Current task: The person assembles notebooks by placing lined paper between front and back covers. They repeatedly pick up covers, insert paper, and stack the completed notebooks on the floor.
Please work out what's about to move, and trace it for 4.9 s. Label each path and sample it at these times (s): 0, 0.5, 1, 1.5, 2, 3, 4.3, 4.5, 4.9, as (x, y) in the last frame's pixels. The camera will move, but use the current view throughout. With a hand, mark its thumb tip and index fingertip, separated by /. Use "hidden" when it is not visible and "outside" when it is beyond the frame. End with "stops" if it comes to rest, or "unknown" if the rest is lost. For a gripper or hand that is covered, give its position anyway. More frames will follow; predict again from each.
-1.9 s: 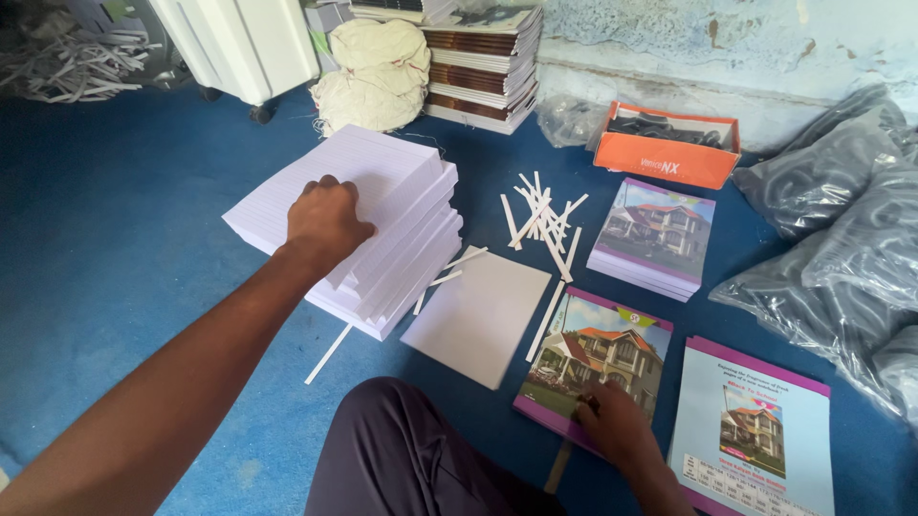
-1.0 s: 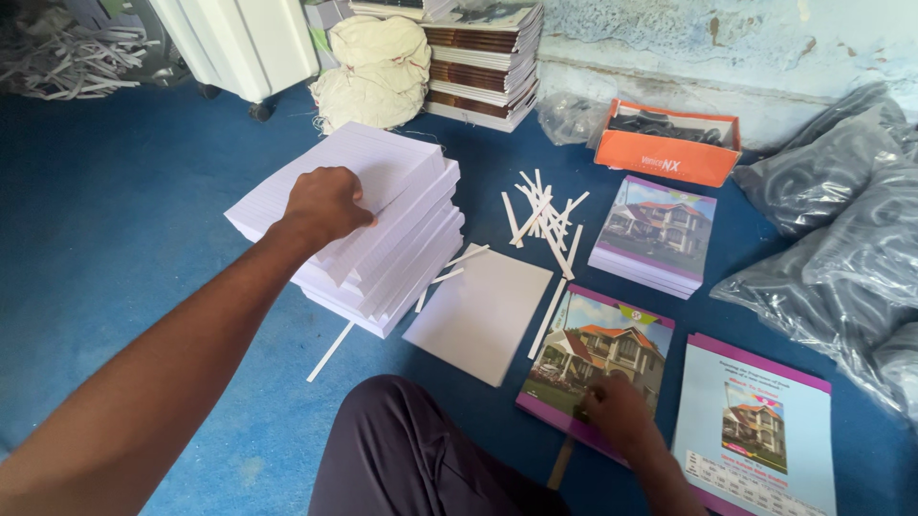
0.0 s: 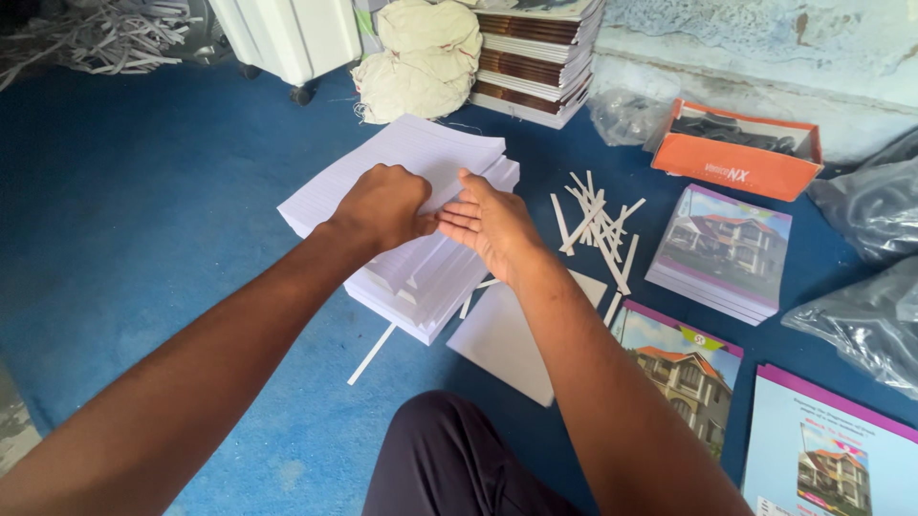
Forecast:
bunch of lined paper: (394, 175) (395, 172) (399, 174) (408, 165) (536, 124) (684, 376) (660, 399) stops
left hand: (430, 229)/(407, 215) (428, 224)/(408, 210) (423, 194)/(405, 194) (363, 167)/(318, 148) (454, 117)/(448, 135) (633, 377)/(626, 356) (625, 395)/(604, 374) stops
right hand: (465, 170)/(463, 197) (449, 162)/(448, 183) (438, 183)/(436, 186) (448, 172)/(453, 160) (590, 148)/(585, 132) (754, 408)/(755, 391) (719, 419)/(716, 433) (709, 434)/(706, 455) (698, 443)/(702, 451)

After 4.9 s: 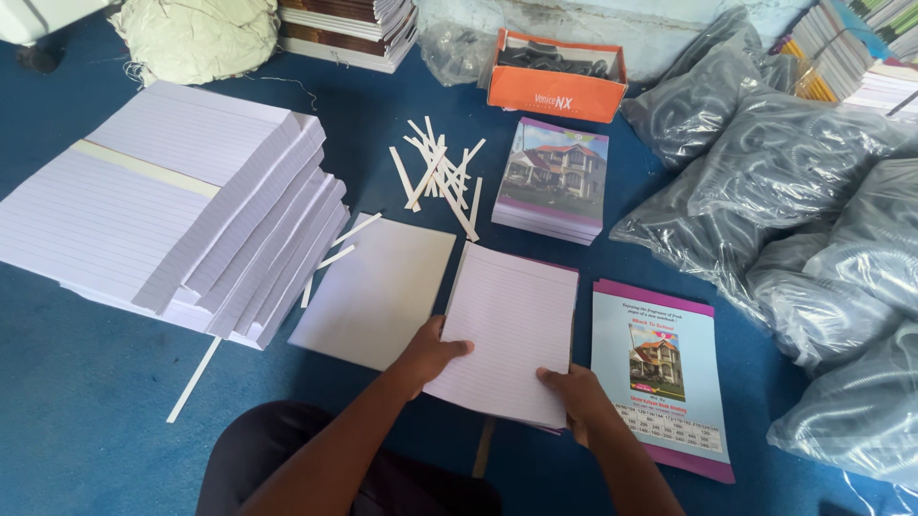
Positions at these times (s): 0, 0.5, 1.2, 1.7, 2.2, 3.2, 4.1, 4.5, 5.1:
bunch of lined paper: (505, 334) (508, 337) (500, 321) (478, 302) (477, 301) (509, 332) (458, 333) (458, 333) (450, 336)
front cover with house picture: hidden hidden hidden (560, 342) (563, 329) (665, 304) (535, 334) (533, 337) (512, 337)
left hand: (472, 344)/(457, 325) (474, 332)/(460, 332) (468, 333)/(458, 311) (444, 322)/(433, 298) (445, 319)/(433, 301) (480, 345)/(463, 326) (470, 349)/(453, 331) (448, 317)/(453, 332) (449, 316)/(457, 329)
right hand: (541, 370)/(548, 374) (542, 374)/(559, 373) (540, 365)/(545, 362) (551, 368)/(577, 372) (562, 363)/(586, 359) (720, 348)/(725, 336) (589, 363)/(596, 356) (582, 371)/(599, 360) (556, 372)/(579, 357)

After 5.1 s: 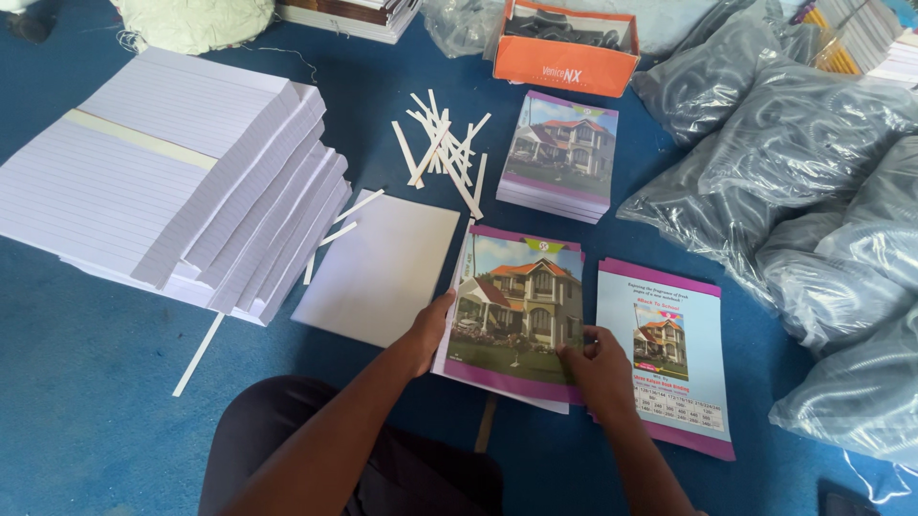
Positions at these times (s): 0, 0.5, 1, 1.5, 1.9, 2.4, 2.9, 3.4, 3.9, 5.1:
bunch of lined paper: (453, 312) (457, 288) hidden hidden hidden hidden hidden hidden hidden hidden
front cover with house picture: (516, 312) (511, 318) (512, 318) (512, 320) (511, 317) (510, 314) (510, 312) (509, 312) (506, 287) (511, 294)
light blue back cover: (661, 353) (661, 353) (661, 353) (661, 353) (661, 353) (661, 353) (676, 354) (683, 321) (714, 312) (608, 315)
left hand: (452, 292)/(461, 306) (452, 293)/(452, 303) (454, 293)/(453, 306) (453, 296)/(446, 305) (456, 293)/(452, 300) (479, 319)/(468, 298) (478, 320)/(467, 297) (480, 322)/(468, 295) (466, 301)/(463, 276) (475, 311)/(467, 284)
right hand: (560, 348)/(583, 334) (555, 354)/(586, 327) (554, 355)/(580, 330) (552, 357)/(577, 331) (548, 356)/(575, 332) (564, 339)/(589, 330) (579, 361)/(622, 350) (648, 334)/(655, 342) (744, 323)/(741, 284) (589, 348)/(584, 327)

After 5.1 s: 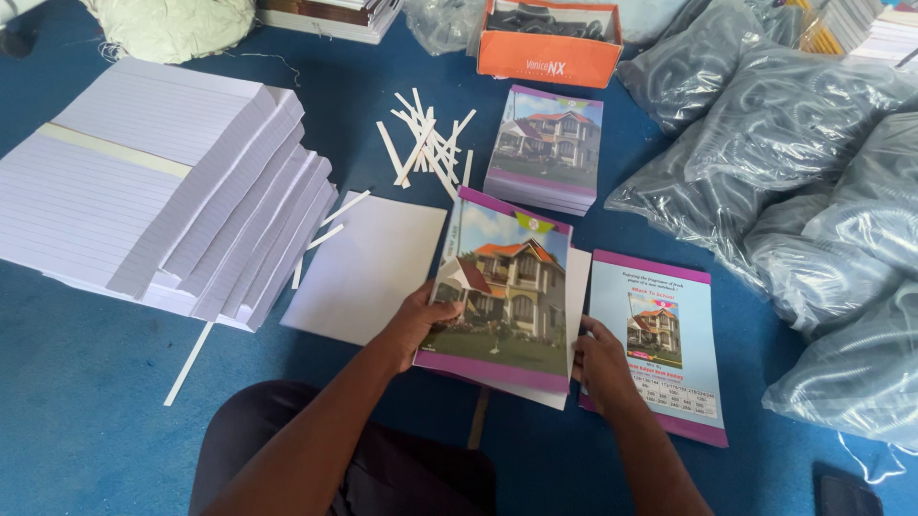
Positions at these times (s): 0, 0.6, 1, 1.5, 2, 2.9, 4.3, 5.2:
front cover with house picture: (498, 290) (508, 303) (509, 306) (512, 308) (514, 314) stops
translucent plastic sheet: (366, 268) (366, 268) (366, 268) (366, 268) (366, 268) (366, 268) (368, 269) (416, 284)
left hand: (461, 308)/(454, 282) (473, 315)/(465, 287) (477, 317)/(466, 290) (479, 320)/(467, 293) (482, 317)/(459, 285) (481, 319)/(455, 268) (412, 306)/(401, 313) (455, 314)/(433, 322)
right hand: (578, 341)/(573, 319) (577, 337)/(565, 317) (567, 335)/(557, 326) (565, 335)/(558, 332) (559, 339)/(564, 325) (562, 334)/(581, 303) (558, 342)/(585, 314) (554, 346)/(576, 317)

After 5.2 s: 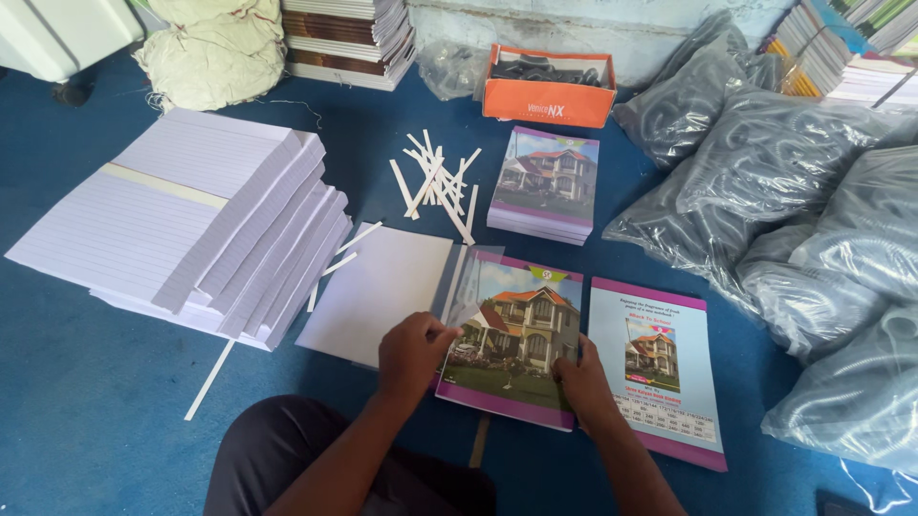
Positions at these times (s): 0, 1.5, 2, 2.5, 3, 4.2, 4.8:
front cover with house picture: (514, 337) (513, 338) (511, 334) (511, 334) (511, 335) (527, 305) (509, 301)
translucent plastic sheet: (423, 304) (500, 332) (509, 334) (510, 334) (511, 334) (525, 305) (506, 301)
left hand: (459, 332)/(438, 340) (431, 334)/(430, 319) (446, 336)/(447, 321) (456, 339)/(453, 321) (456, 338)/(453, 323) (456, 303)/(445, 281) (439, 283)/(405, 242)
right hand: (556, 365)/(577, 338) (563, 348)/(572, 340) (558, 347)/(570, 343) (558, 349)/(571, 342) (560, 352)/(557, 348) (557, 302)/(553, 285) (539, 291)/(514, 255)

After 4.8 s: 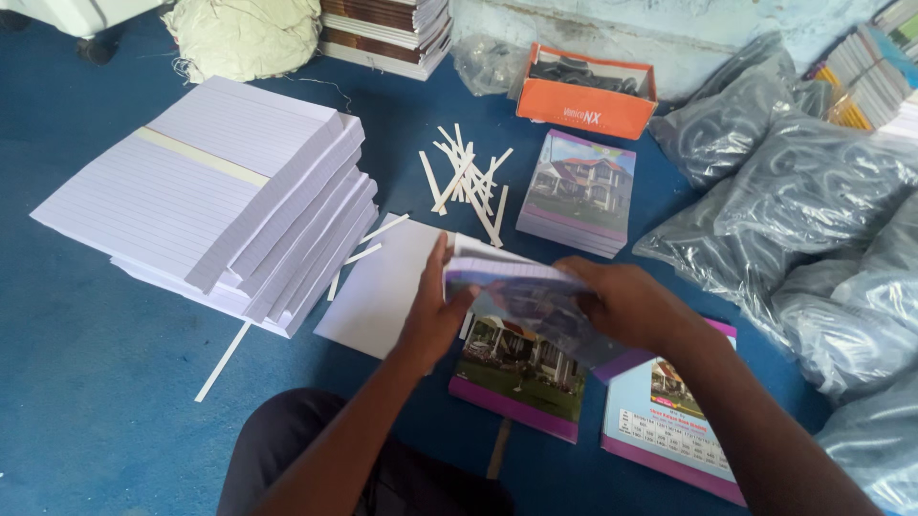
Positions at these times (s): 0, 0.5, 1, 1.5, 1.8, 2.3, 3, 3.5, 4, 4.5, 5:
bunch of lined paper: (519, 269) (534, 280) (559, 288) (560, 285) (558, 285) (561, 285) (563, 285) (558, 285) (531, 281) (521, 285) (568, 242)
left hand: (474, 287)/(440, 241) (473, 290)/(467, 277) (464, 286)/(467, 250) (469, 280)/(470, 260) (467, 289)/(472, 277) (470, 291)/(474, 283) (486, 291)/(482, 280) (489, 291)/(485, 277) (487, 290)/(483, 276) (488, 295)/(482, 284) (456, 272)/(420, 252)
right hand: (580, 305)/(556, 266) (601, 324)/(600, 289) (630, 343)/(630, 322) (628, 343)/(627, 321) (621, 346)/(618, 328) (634, 343)/(636, 322) (631, 340)/(628, 329) (634, 299)/(636, 289) (528, 317)/(548, 282) (535, 318)/(543, 300) (573, 302)/(575, 286)

